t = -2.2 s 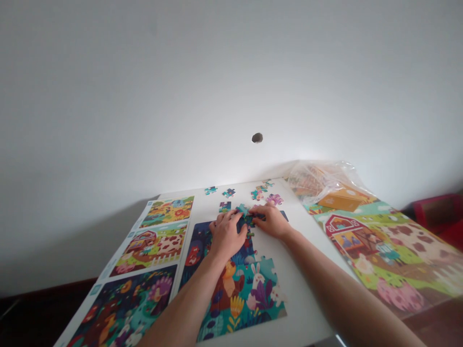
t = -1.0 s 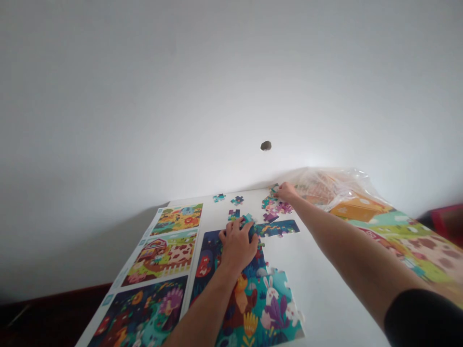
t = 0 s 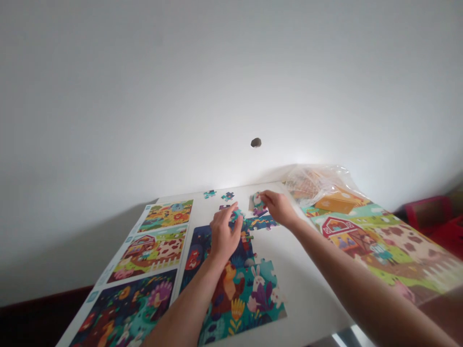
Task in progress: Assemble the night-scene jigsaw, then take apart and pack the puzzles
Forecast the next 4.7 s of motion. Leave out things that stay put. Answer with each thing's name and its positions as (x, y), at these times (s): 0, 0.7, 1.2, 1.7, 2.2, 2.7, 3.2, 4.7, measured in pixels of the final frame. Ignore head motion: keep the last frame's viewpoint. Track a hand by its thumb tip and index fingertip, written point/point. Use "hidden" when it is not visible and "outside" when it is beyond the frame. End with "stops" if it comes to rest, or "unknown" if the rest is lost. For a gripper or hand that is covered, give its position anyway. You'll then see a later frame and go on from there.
white rabbit jigsaw piece: (258, 202) (251, 214) (257, 219) (288, 283) (291, 296) stops
left hand: (240, 218)/(239, 205) (246, 218)/(242, 214) (254, 226)/(253, 210) (255, 229)/(256, 214) (256, 232)/(259, 237) (265, 260)/(276, 270) (263, 274)/(281, 285) (236, 223)/(237, 222)
right hand: (262, 197)/(258, 200) (258, 220)/(256, 205) (260, 231)/(259, 210) (300, 299)/(286, 279) (308, 309)/(296, 302) (306, 310)/(294, 306) (308, 313)/(294, 309) (264, 216)/(262, 215)

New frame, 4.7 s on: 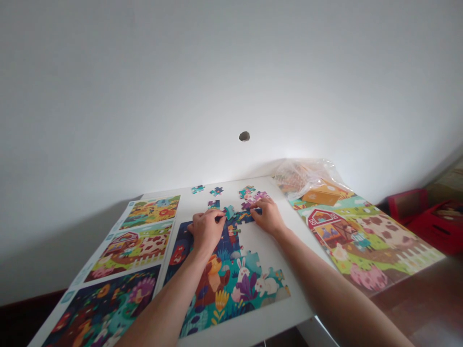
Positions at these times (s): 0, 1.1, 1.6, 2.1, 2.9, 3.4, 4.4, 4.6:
teal jigsaw piece: (229, 212) (239, 211) (239, 214) (240, 217) (244, 219) (245, 220) (259, 231) (270, 249)
left hand: (224, 217)/(225, 216) (232, 218)/(233, 205) (231, 213)/(232, 204) (223, 208)/(227, 206) (236, 218)/(237, 210) (237, 219)/(240, 217) (240, 222)/(242, 222) (242, 227)/(246, 230)
right hand: (253, 210)/(250, 209) (246, 218)/(242, 203) (245, 215)/(244, 210) (247, 212)/(248, 212) (250, 213)/(250, 213) (250, 216)/(250, 215) (262, 224)/(260, 225) (275, 243)/(273, 244)

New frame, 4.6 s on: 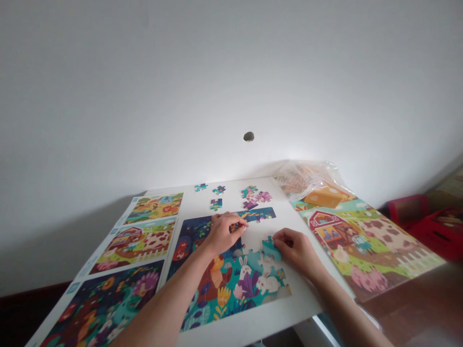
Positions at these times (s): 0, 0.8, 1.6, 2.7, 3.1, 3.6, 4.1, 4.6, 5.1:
teal jigsaw piece: (271, 249) (270, 257) (267, 258) (267, 254) stops
left hand: (245, 226)/(248, 229) (252, 241)/(254, 241) (256, 261)/(260, 263) (218, 215)/(217, 204) (221, 214)/(222, 211) stops
right hand: (277, 242)/(275, 243) (276, 250)/(272, 249) (272, 257)/(270, 262) (264, 209)/(257, 207) (260, 210)/(253, 209) (261, 209)/(257, 203) (251, 214)/(248, 205) (260, 205)/(260, 202) (262, 205)/(261, 199)

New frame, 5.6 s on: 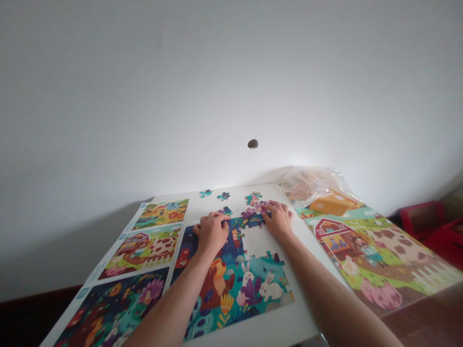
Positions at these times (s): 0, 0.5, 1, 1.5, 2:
dark purple jigsaw piece: (249, 213) (247, 212) (238, 209) stops
pink flower jigsaw piece: (259, 206) (258, 207) (258, 206) (255, 211) (247, 226)
left hand: (224, 223)/(229, 220) (249, 236)/(255, 224) (245, 233)/(247, 220) (240, 226)/(240, 206) (237, 222)/(243, 218)
right hand: (264, 212)/(262, 208) (265, 214)/(259, 208) (260, 209)/(264, 210) (261, 206)/(260, 201) (253, 219)/(250, 219)

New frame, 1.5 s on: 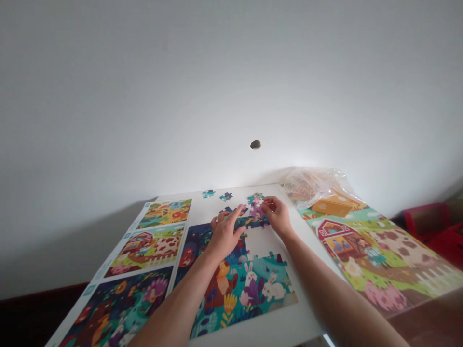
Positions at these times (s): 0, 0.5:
pink flower jigsaw piece: (258, 211) (250, 227)
left hand: (242, 227)/(243, 206) (239, 222)/(246, 218)
right hand: (264, 206)/(263, 202) (255, 220)/(253, 219)

